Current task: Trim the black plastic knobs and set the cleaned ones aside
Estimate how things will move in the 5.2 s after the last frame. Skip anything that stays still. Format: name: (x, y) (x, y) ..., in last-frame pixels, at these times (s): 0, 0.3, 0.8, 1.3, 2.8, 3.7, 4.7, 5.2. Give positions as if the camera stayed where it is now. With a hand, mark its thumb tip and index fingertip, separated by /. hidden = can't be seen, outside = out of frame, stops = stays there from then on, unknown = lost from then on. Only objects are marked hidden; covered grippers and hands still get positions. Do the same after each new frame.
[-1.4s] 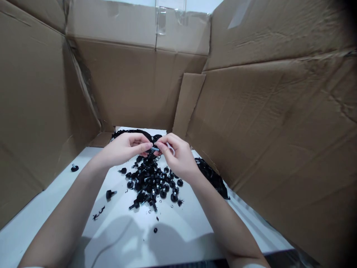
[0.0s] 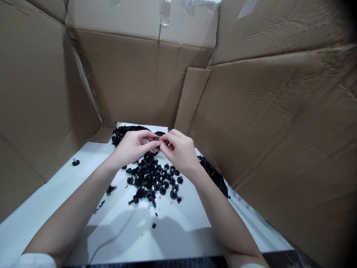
white plastic floss pick: (187, 132) (194, 126) hidden hidden (197, 135) (190, 148) (193, 145) (184, 144)
black knob with metal stem: (156, 140) (168, 151) (153, 145) (75, 162) (67, 169) stops
black knob with metal stem: (111, 190) (111, 190) (111, 190) (111, 190) (160, 138) (160, 139) (156, 138) (157, 147)
left hand: (161, 144)/(160, 140) (167, 157)/(169, 147) (150, 146)/(152, 142) (77, 163)/(75, 162) (160, 148)/(158, 137) (156, 127)/(166, 145) (163, 132)/(154, 146) (167, 151)/(160, 149)
right hand: (161, 141)/(159, 146) (188, 125)/(185, 128) (201, 136)/(197, 137) (206, 136)/(208, 137) (188, 136)/(181, 124) (179, 147)/(177, 143) (187, 143)/(178, 132) (169, 144)/(167, 146)

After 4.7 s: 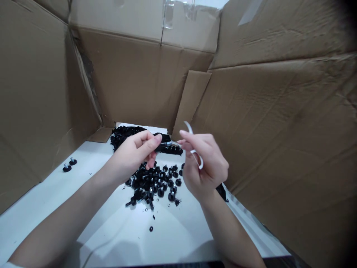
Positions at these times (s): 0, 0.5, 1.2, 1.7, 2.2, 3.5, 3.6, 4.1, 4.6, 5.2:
white plastic floss pick: (194, 147) (184, 146) (183, 134) (188, 136) (187, 138) (188, 138) (189, 138) (202, 135) (197, 135) (184, 137)
black knob with metal stem: (157, 139) (159, 149) (153, 135) (158, 140) (159, 142) (163, 140) (163, 142) (151, 134) (150, 133) (161, 141)
left hand: (164, 134)/(154, 148) (167, 153)/(160, 151) (155, 131)/(155, 133) (161, 146)/(162, 136) (163, 146)/(164, 138) (170, 147)/(162, 137) (171, 150)/(162, 139) (149, 123)/(156, 135) (147, 125)/(160, 139) (166, 140)/(164, 145)
right hand: (188, 145)/(179, 134) (169, 146)/(167, 148) (182, 134)/(171, 126) (180, 138)/(174, 137) (180, 138)/(174, 138) (167, 139)/(179, 137) (168, 139)/(180, 138) (183, 131)/(189, 133) (179, 131)/(184, 134) (168, 137)/(172, 135)

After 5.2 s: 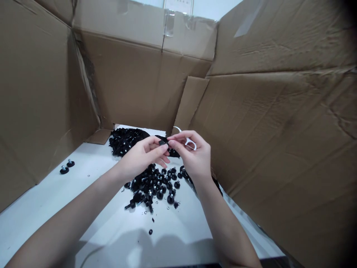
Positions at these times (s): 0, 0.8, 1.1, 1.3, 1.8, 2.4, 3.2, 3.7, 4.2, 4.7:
white plastic floss pick: (186, 140) (183, 146) (182, 149) (181, 151) (182, 150) (187, 145) (198, 134) (176, 141) (196, 134) (181, 142)
black knob with metal stem: (164, 144) (162, 139) (162, 141) (162, 141) (163, 148) (167, 154) (156, 135) (164, 147) (162, 140) (153, 139)
left hand: (169, 143)/(166, 148) (163, 136)/(162, 147) (165, 139)/(160, 152) (166, 142)/(159, 153) (169, 151)/(162, 156) (167, 161)/(168, 154) (157, 137)/(153, 139) (166, 150)/(162, 156) (162, 147)/(161, 139) (152, 137)/(150, 141)
right hand: (170, 140)/(174, 138) (179, 144)/(170, 143) (176, 146)/(168, 146) (174, 148)/(167, 147) (175, 147)/(167, 143) (169, 148)/(173, 149) (188, 134)/(186, 134) (167, 152)/(165, 151) (186, 130)/(184, 134) (174, 149)/(175, 151)

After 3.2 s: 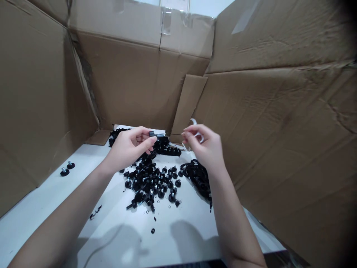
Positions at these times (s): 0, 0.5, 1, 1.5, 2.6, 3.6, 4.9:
white plastic floss pick: (197, 132) (175, 140) (195, 132) (181, 141) (173, 140) (205, 125) (208, 135)
black knob with metal stem: (155, 135) (162, 147) (159, 139) (150, 138) (160, 139) (137, 123) (76, 165)
left hand: (156, 137)/(152, 139) (165, 150)/(161, 156) (161, 147)/(160, 138) (151, 137)/(149, 141) (160, 137)/(163, 141) (133, 122)/(141, 118) (103, 167)/(108, 157)
right hand: (187, 132)/(185, 132) (167, 152)/(164, 150) (184, 129)/(183, 133) (173, 148)/(175, 150) (162, 141)/(161, 144) (197, 126)/(193, 126) (198, 138)/(198, 141)

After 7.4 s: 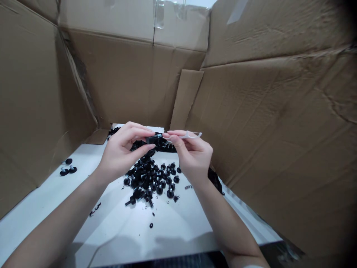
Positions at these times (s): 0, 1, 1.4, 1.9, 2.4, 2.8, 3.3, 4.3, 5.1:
white plastic floss pick: (185, 136) (177, 140) (182, 140) (182, 145) (181, 148) (183, 148) (181, 148) (182, 146) (181, 151)
left hand: (152, 147)/(155, 135) (154, 148)/(157, 137) (155, 145)/(154, 134) (150, 132)/(153, 144) (147, 134)/(156, 144) (149, 133)/(158, 145) (149, 135)/(156, 146) stops
right hand: (171, 136)/(166, 134) (168, 139)/(162, 140) (169, 139)/(163, 140) (167, 142)/(162, 139) (166, 144)/(166, 140) (169, 144)/(168, 140) (168, 142)/(167, 142) (168, 142)/(167, 141) (166, 146)/(163, 147)

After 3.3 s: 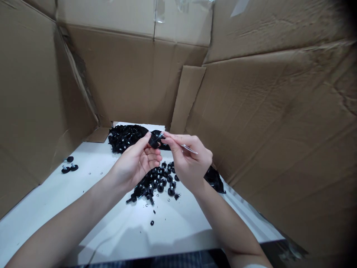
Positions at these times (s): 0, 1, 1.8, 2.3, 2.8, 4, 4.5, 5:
white plastic floss pick: (182, 146) (183, 144) (181, 149) (182, 149) (183, 149) (175, 141) (209, 123) (178, 138)
black knob with metal stem: (155, 140) (154, 140) (153, 141) (154, 141) (154, 141) (155, 144) (146, 136) (153, 140)
left hand: (149, 133)/(157, 144) (149, 133)/(158, 142) (147, 135)/(157, 143) (147, 134)/(157, 142) (149, 133)/(157, 142) (160, 142)/(152, 149) (148, 143)/(146, 131) (152, 148)/(156, 134)
right hand: (168, 141)/(167, 140) (168, 140)/(168, 139) (166, 144)/(163, 145) (166, 144)/(163, 145) (166, 144)/(163, 144) (166, 142)/(162, 145) (192, 120)/(195, 120) (160, 146)/(159, 138)

